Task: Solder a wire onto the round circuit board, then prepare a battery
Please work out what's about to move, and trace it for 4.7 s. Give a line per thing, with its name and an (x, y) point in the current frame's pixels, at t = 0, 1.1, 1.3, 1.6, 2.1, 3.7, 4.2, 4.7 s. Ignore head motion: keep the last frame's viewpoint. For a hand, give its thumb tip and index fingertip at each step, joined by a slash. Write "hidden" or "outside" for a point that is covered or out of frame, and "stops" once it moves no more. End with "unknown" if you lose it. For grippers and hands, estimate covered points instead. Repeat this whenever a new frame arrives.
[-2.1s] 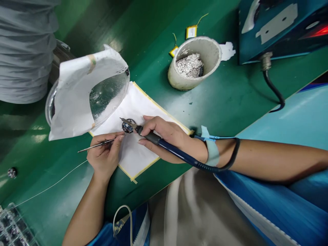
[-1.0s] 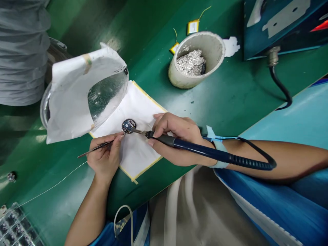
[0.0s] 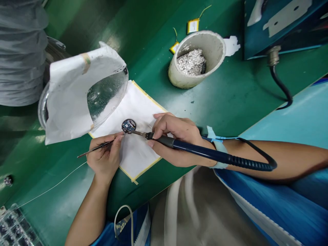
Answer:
dark blue soldering iron: (181, 145) (244, 135) (239, 138) (238, 143) (236, 142) hidden hidden hidden
round circuit board: (129, 126) (65, 155) (22, 156) (4, 174) stops
black tweezers: (99, 146) (69, 153) (47, 153) (62, 144) (62, 144) hidden hidden hidden
thin silver solder wire: (59, 182) (53, 197) stops
left hand: (120, 137)/(111, 137) (76, 147)/(65, 142) (50, 148)/(49, 146) (64, 144)/(68, 143) (65, 143)/(68, 144) unknown
right hand: (149, 140)/(158, 141) (198, 121)/(200, 123) (194, 125)/(197, 121) (189, 126)/(197, 121) (189, 127)/(199, 122) unknown

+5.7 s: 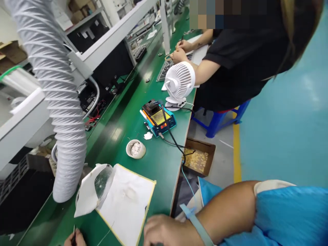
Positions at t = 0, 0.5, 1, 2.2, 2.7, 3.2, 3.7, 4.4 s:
black tweezers: hidden hidden outside hidden hidden (95, 226) stops
small yellow-edged battery: hidden hidden (104, 199) hidden hidden (114, 186) (121, 199) (123, 201)
orange utility knife: (148, 120) (148, 120) (148, 120) (148, 120) (153, 127) (114, 196) (111, 216) (109, 222)

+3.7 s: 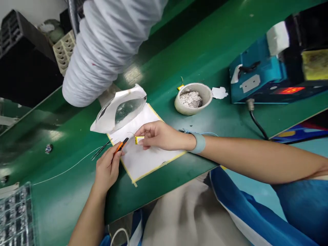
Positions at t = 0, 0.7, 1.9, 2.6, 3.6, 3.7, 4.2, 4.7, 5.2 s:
small yellow-edged battery: (139, 140) (141, 143) (140, 147) (140, 149) stops
orange utility knife: (119, 147) (117, 152) (118, 152) (115, 156) (115, 158) (116, 157) (117, 157) (117, 157) (116, 160)
left hand: (120, 153)/(121, 144) (121, 153)/(121, 147) (124, 153)/(127, 146) (126, 156)/(131, 150) (131, 154)/(133, 153) (131, 154)/(133, 153) (132, 154)/(133, 154) (135, 155)/(133, 154) (135, 157)/(133, 158)
right hand: (135, 146)/(134, 138) (137, 148)/(134, 142) (140, 150)/(133, 147) (141, 151)/(135, 149) (142, 152)/(135, 152) (142, 152)/(135, 152) (141, 152)/(136, 153) (143, 152)/(135, 154) (143, 150)/(135, 151)

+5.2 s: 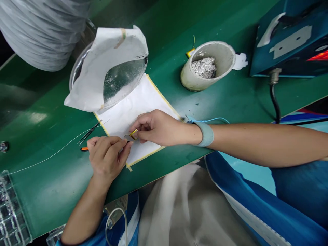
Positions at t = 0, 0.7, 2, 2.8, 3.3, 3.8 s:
left hand: (128, 142)/(125, 143) (124, 138)/(124, 137) (122, 139)/(121, 136) (124, 138)/(124, 136) (127, 140)/(126, 142) (125, 140)/(125, 143)

